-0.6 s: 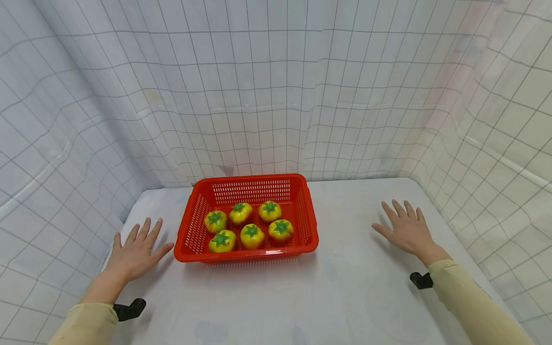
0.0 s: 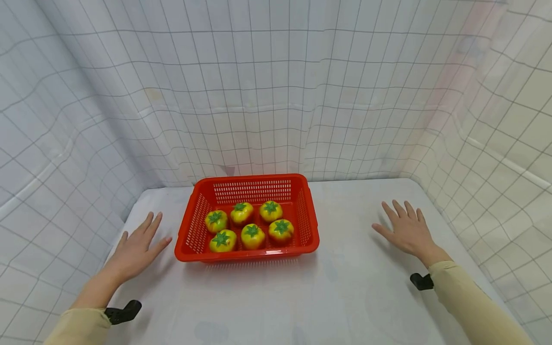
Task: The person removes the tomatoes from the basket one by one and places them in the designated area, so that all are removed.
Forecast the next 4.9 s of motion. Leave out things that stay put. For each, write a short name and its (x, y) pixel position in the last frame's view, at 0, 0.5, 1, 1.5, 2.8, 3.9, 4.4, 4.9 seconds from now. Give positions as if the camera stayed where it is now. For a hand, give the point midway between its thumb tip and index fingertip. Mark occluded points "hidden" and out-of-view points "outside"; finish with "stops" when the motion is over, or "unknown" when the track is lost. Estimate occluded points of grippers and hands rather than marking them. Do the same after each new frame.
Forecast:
left hand: (158, 225) (173, 234) (176, 245) stops

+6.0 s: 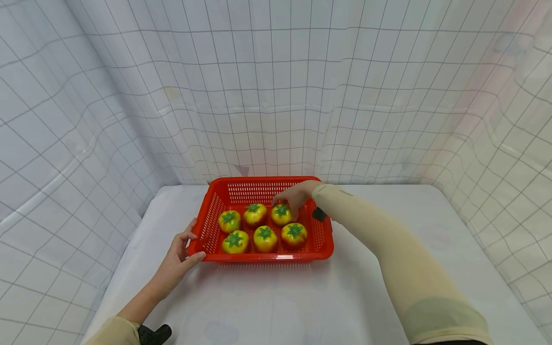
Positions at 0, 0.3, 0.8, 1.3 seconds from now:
yellow-red tomato with green top: (282, 215) (280, 215) (280, 201) (299, 187)
right hand: (274, 214) (273, 215) (272, 202) (289, 189)

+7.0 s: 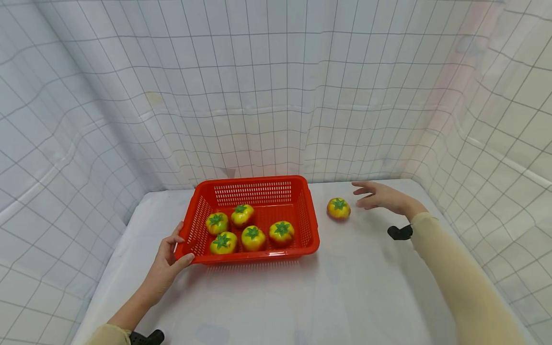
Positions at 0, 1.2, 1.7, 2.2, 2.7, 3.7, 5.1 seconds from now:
right hand: (345, 194) (290, 187) (263, 192) (248, 194) (238, 200) (237, 210) (235, 215)

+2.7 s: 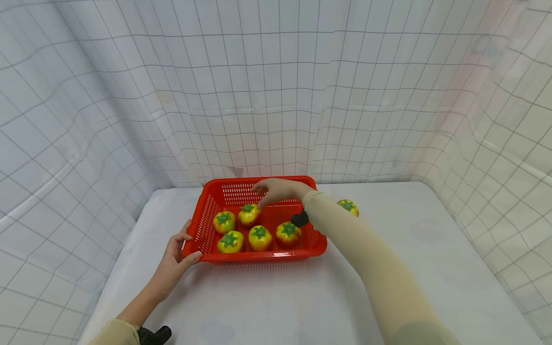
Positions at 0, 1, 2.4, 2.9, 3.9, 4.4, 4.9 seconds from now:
yellow-red tomato with green top: (249, 215) (249, 215) (249, 214) (249, 214) (248, 210) (253, 201) (261, 189)
right hand: (246, 200) (245, 209) (242, 214) (241, 214) (242, 210) (245, 201) (254, 189)

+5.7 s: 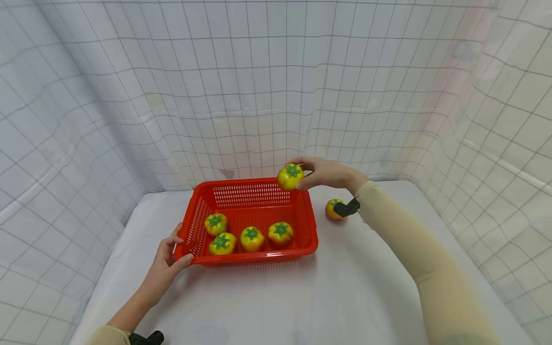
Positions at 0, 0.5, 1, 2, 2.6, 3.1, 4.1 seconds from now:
yellow-red tomato with green top: (291, 177) (323, 182) (349, 183) (368, 203) (367, 209) stops
right hand: (283, 178) (312, 182) (338, 182) (358, 201) (356, 208) stops

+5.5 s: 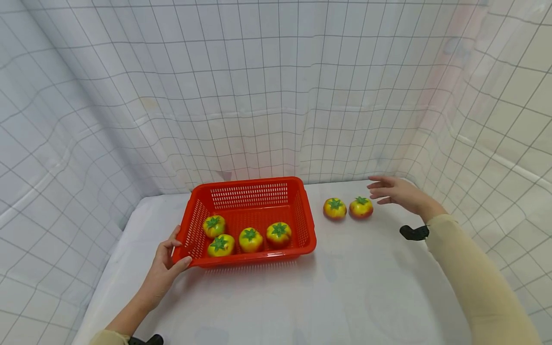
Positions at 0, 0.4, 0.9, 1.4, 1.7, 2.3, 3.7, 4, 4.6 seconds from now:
right hand: (361, 185) (341, 184) (312, 187) (276, 192) (263, 194) (241, 197) (211, 211) (211, 214) (212, 218)

